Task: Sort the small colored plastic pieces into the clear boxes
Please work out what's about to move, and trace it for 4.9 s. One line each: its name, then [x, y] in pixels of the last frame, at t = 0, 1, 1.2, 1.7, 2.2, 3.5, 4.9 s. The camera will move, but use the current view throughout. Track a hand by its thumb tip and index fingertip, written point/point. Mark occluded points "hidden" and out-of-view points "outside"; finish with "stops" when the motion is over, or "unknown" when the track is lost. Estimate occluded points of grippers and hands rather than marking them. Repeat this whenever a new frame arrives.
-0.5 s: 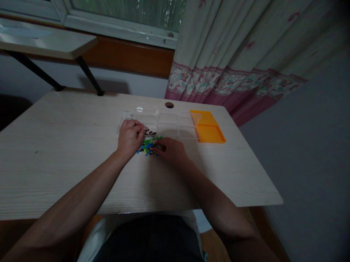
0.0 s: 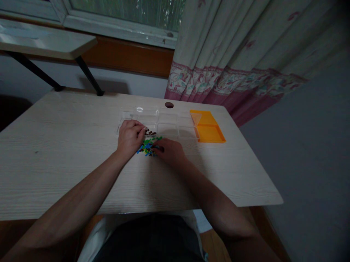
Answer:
small dark plastic piece: [153, 148] [157, 138] [157, 138] [156, 138] [157, 134] stops
left hand: [145, 128]/[146, 130] [155, 139]/[157, 138] [156, 139]/[158, 138] [155, 138]/[156, 138] [154, 137]/[156, 137] [155, 140]/[156, 136] [153, 135]/[155, 136]
right hand: [153, 149]/[153, 146] [159, 142]/[158, 137] [160, 141]/[158, 137] [160, 141]/[158, 137] [160, 141]/[157, 134] [160, 139]/[157, 135] [158, 139]/[156, 137]

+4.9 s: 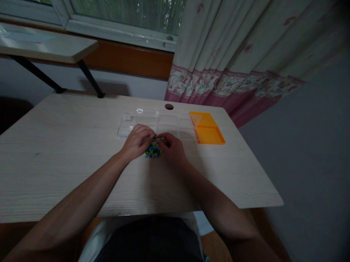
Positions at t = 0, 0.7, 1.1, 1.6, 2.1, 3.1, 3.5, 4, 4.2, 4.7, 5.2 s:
small dark plastic piece: [156, 136] [151, 130] [146, 127] [146, 128] hidden hidden hidden hidden hidden hidden hidden
small colored plastic piece: hidden hidden hidden hidden [155, 148] [159, 143] [157, 141] [157, 142] [157, 142] [159, 141] hidden
left hand: [153, 137]/[155, 137] [149, 132]/[150, 131] [144, 129]/[145, 128] [144, 129]/[145, 128] [143, 130]/[145, 129] [150, 132]/[152, 131] [157, 142]/[158, 142] [157, 142]/[157, 142] [156, 142]/[157, 142] [143, 127]/[143, 128] [148, 129]/[150, 127]
right hand: [158, 141]/[156, 139] [163, 137]/[160, 135] [159, 144]/[157, 143] [157, 152]/[153, 150] [158, 150]/[154, 148] [159, 145]/[158, 143] stops

